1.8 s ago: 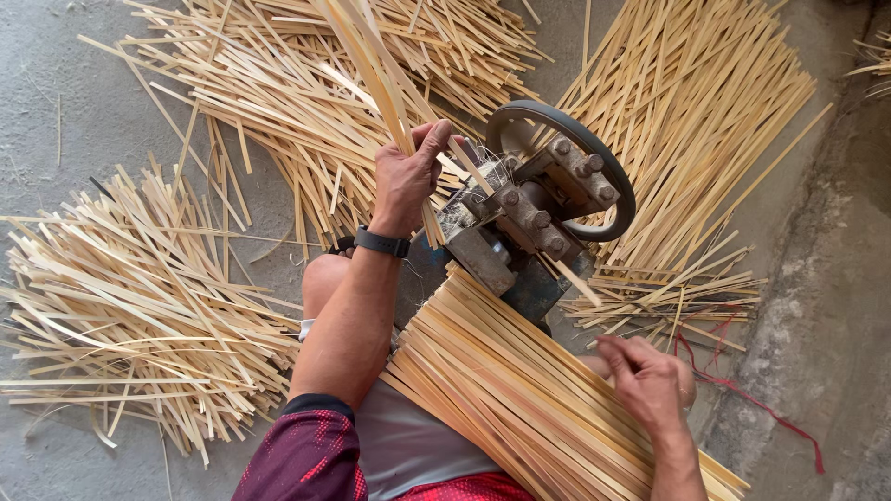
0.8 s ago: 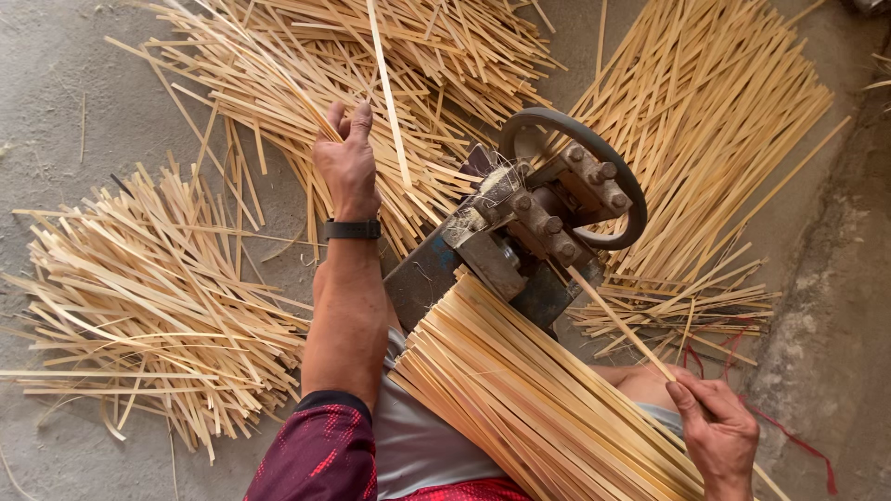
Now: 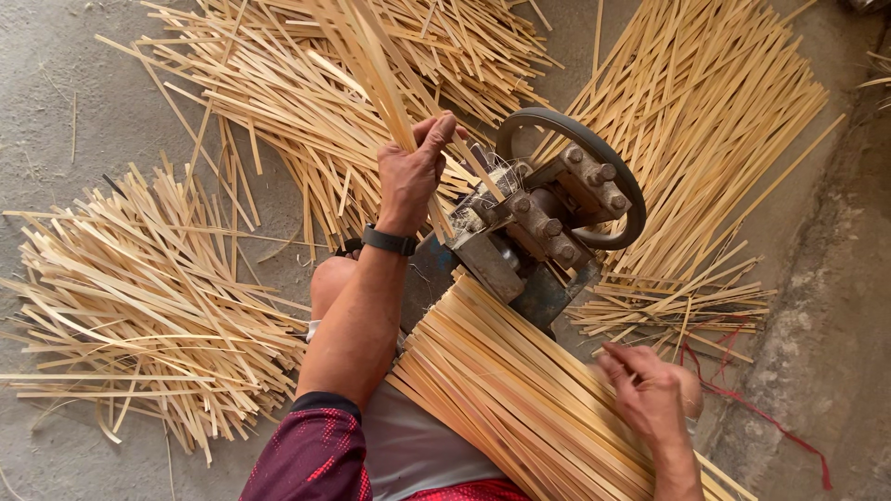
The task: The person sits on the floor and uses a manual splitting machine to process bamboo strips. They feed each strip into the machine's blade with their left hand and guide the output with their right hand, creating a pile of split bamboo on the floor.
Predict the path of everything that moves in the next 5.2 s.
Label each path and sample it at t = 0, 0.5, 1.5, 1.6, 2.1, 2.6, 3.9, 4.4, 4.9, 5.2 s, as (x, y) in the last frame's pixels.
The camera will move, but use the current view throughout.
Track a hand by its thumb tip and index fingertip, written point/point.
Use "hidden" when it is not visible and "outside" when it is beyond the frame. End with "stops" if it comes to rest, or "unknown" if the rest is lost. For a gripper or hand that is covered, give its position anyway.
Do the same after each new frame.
bunch of thin bamboo strips: (381, 86) (306, 77) (360, 72) (368, 79) (414, 85) (405, 88) (330, 71) (751, 169) (379, 86) (361, 85)
flat bamboo strip: (448, 136) (380, 91) hidden hidden hidden hidden hidden hidden hidden hidden
flat bamboo strip: hidden hidden (702, 370) (674, 375) (589, 305) (424, 140) hidden hidden hidden hidden
flat bamboo strip: hidden hidden hidden hidden hidden (661, 406) (422, 128) (698, 277) (711, 365) (657, 373)
left hand: (445, 123)/(453, 119) (365, 99)/(402, 99) (407, 111)/(435, 122) (419, 120)/(435, 129) (467, 141)/(468, 138) (451, 124)/(457, 134) (394, 99)/(409, 93) (614, 337)/(642, 338) (443, 152)/(479, 149) (419, 125)/(439, 132)
right hand: (603, 359)/(602, 347) (604, 367)/(608, 351) (723, 393)/(714, 388) (699, 394)/(696, 385) (626, 349)/(626, 345) (618, 376)/(613, 375) (594, 349)/(594, 343) (701, 298)/(689, 258) (726, 393)/(715, 387) (673, 392)/(668, 391)

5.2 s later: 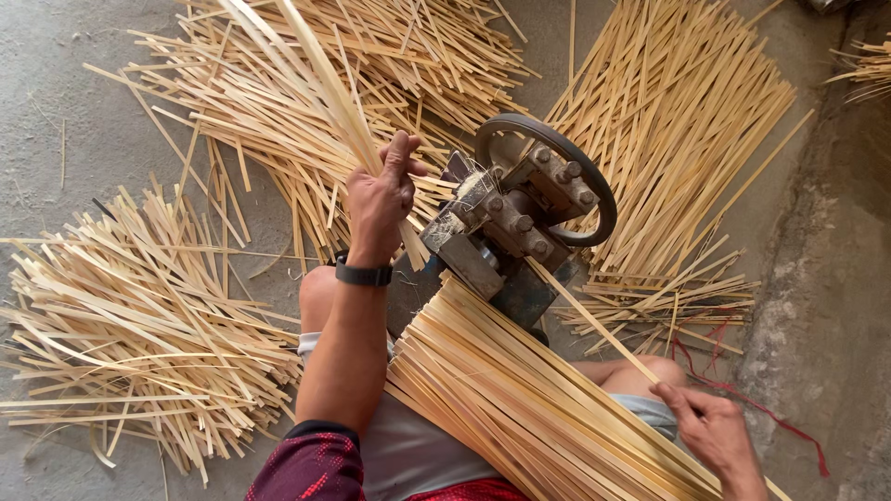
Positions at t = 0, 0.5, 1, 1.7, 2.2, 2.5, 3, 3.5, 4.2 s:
bunch of thin bamboo strips: (341, 104) (392, 104) (333, 99) (369, 101) (337, 98) (294, 95) (626, 139) (322, 90) (377, 103)
flat bamboo strip: (647, 373) (518, 237) (350, 116) hidden hidden hidden hidden hidden hidden
flat bamboo strip: hidden hidden (637, 377) (565, 294) (408, 133) (383, 118) (619, 292) (668, 369) (534, 265)
left hand: (399, 140)/(419, 145) (440, 142)/(452, 154) (378, 121)/(403, 130) (432, 145)/(435, 147) (400, 126)/(413, 121) (368, 119)/(391, 117) (535, 306)/(540, 306) (375, 118)/(404, 131) (433, 149)/(436, 147)
right hand: (663, 391)/(659, 390) (611, 359)/(610, 354) (634, 383)/(631, 366) (614, 345)/(617, 330) (583, 381)/(582, 370) (586, 382)/(592, 359) (591, 313)/(599, 283) (637, 356)/(647, 339) (600, 338)/(607, 319)

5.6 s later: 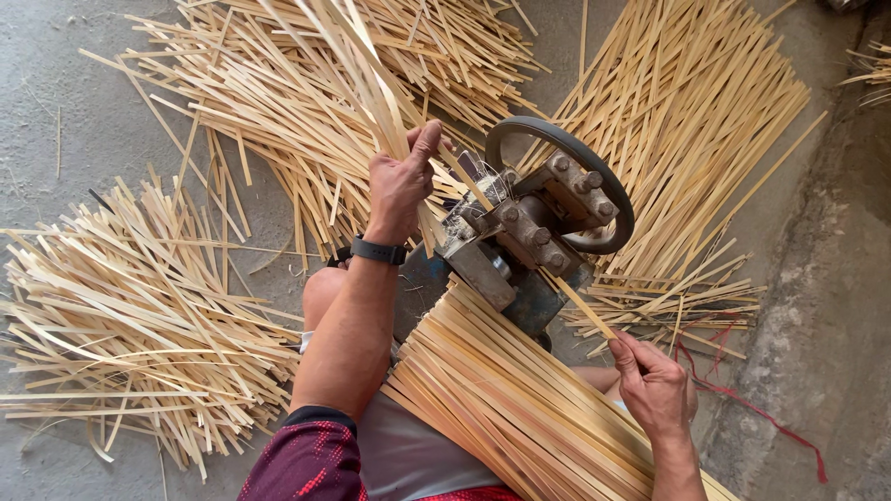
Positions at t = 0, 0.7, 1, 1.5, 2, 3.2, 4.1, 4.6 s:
bunch of thin bamboo strips: (376, 95) (319, 76) (701, 201) (711, 271) (292, 85) (293, 67) (354, 87) (291, 88)
flat bamboo strip: (536, 257) (374, 193) (581, 285) (590, 347) (678, 391) (236, 92) hidden hidden
flat bamboo strip: hidden hidden hidden hidden hidden hidden (422, 124) (376, 126)
left hand: (433, 129)/(444, 140) (382, 126)/(410, 138) (535, 309)/(522, 324) (547, 335)/(567, 336) (369, 117)/(393, 134) (362, 105)/(383, 109) (418, 121)/(428, 134) (356, 104)/(385, 100)
right hand: (613, 341)/(617, 330) (603, 347)/(616, 319) (570, 338)/(577, 298) (607, 349)/(605, 328) (630, 355)/(641, 344) (660, 381)/(661, 367) (579, 372)/(582, 359) (590, 385)/(585, 375)

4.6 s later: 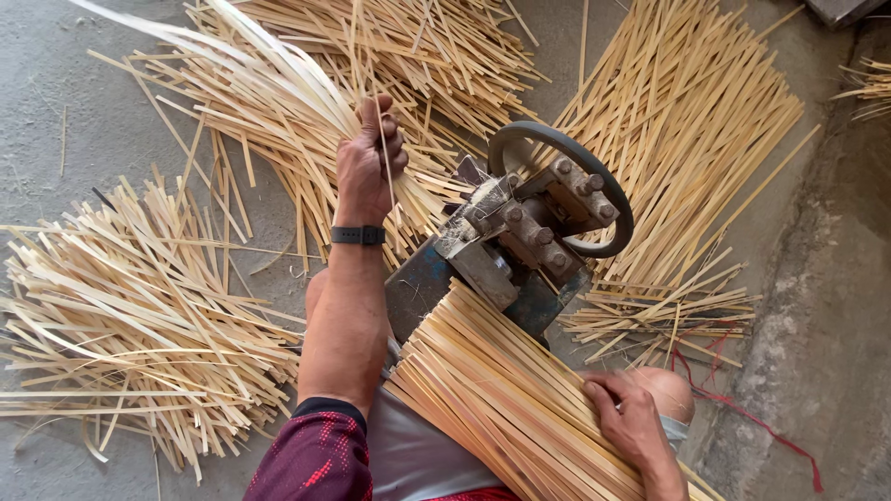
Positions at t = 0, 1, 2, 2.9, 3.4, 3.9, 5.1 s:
bunch of thin bamboo strips: (299, 90) (368, 104) (646, 202) (325, 82) (374, 78) (273, 94) (308, 63)
flat bamboo strip: hidden (540, 265) (658, 290) (639, 374) (443, 146) hidden hidden
flat bamboo strip: hidden hidden hidden hidden hidden (647, 401) (393, 113)
left hand: (363, 106)/(391, 103) (443, 145)/(441, 145) (605, 326)/(620, 332) (403, 144)/(414, 152) (436, 122)/(449, 133) (340, 99)/(366, 97) (380, 91)/(395, 92)
right hand: (591, 386)/(586, 376) (609, 346)/(616, 335) (649, 299)/(648, 267) (630, 357)/(623, 352) (558, 388)/(561, 368) (624, 383)/(620, 381) (576, 363)/(577, 346)

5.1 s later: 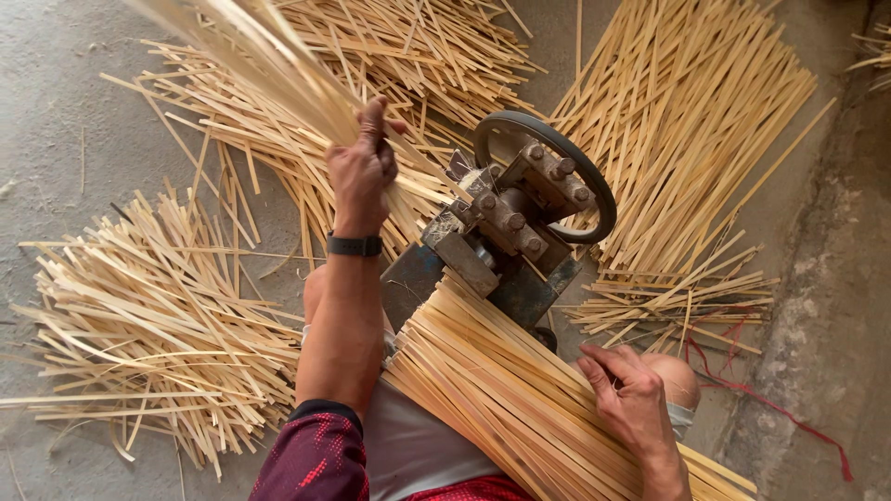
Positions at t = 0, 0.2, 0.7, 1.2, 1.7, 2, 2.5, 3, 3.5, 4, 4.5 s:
bunch of thin bamboo strips: (299, 86) (218, 118) (386, 228) (23, 359) hidden hidden hidden hidden hidden hidden hidden
flat bamboo strip: (383, 125) (286, 121) (560, 214) (681, 370) (533, 258) (393, 143) (546, 179) (687, 373) (521, 247) (357, 129) (396, 72)
left hand: (369, 106)/(384, 105) (296, 132)/(325, 123) (432, 292)/(466, 283) (123, 344)/(118, 358) (311, 178)/(307, 170) (426, 150)/(438, 155) (473, 210)/(482, 206) (422, 128)/(418, 127) (439, 154)/(443, 149) (408, 147)/(419, 145) (380, 122)/(402, 125)
right hand: (582, 361)/(582, 344) (556, 358)/(559, 334) (567, 271)/(551, 259) (715, 389)/(717, 385) (620, 350)/(623, 344) (572, 395)/(574, 378) (604, 363)/(642, 331) (630, 339)/(644, 325) (585, 317)/(592, 302) (567, 399)/(568, 389) (576, 382)/(585, 357)

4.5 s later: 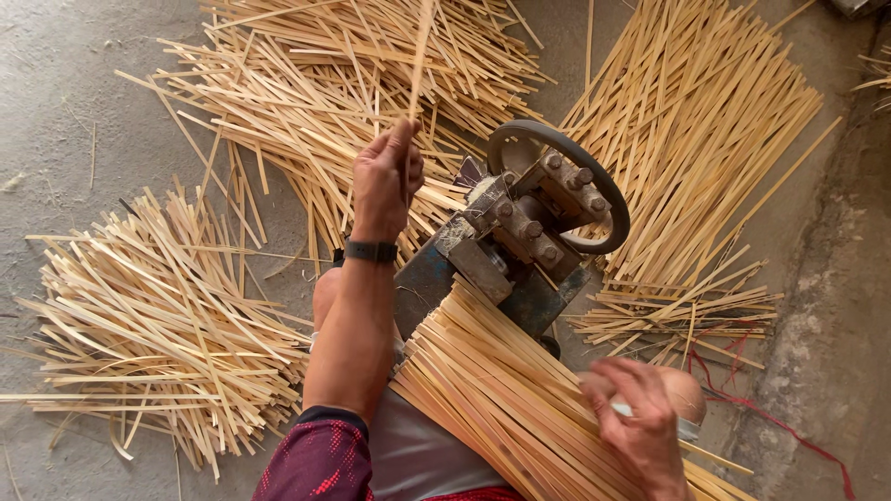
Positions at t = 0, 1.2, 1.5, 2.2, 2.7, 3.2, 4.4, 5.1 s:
flat bamboo strip: hidden (540, 259) (402, 141) (370, 109) (320, 133) stops
flat bamboo strip: hidden hidden hidden (661, 376) (539, 271) (386, 114) hidden hidden
flat bamboo strip: hidden hidden hidden hidden hidden hidden (546, 274) (350, 104)
left hand: (399, 125)/(420, 129) (441, 150)/(424, 144) (443, 163)/(445, 166) (359, 131)/(376, 131) (406, 133)/(409, 125) (417, 133)/(430, 127) (449, 153)/(446, 141) (365, 117)/(382, 103)
right hand: (584, 389)/(593, 364) (592, 322)/(596, 319) (583, 345)/(580, 337) (656, 372)/(659, 365) (604, 333)/(604, 328) (578, 407)/(578, 395) (614, 344)/(620, 334) (626, 387)/(625, 379)

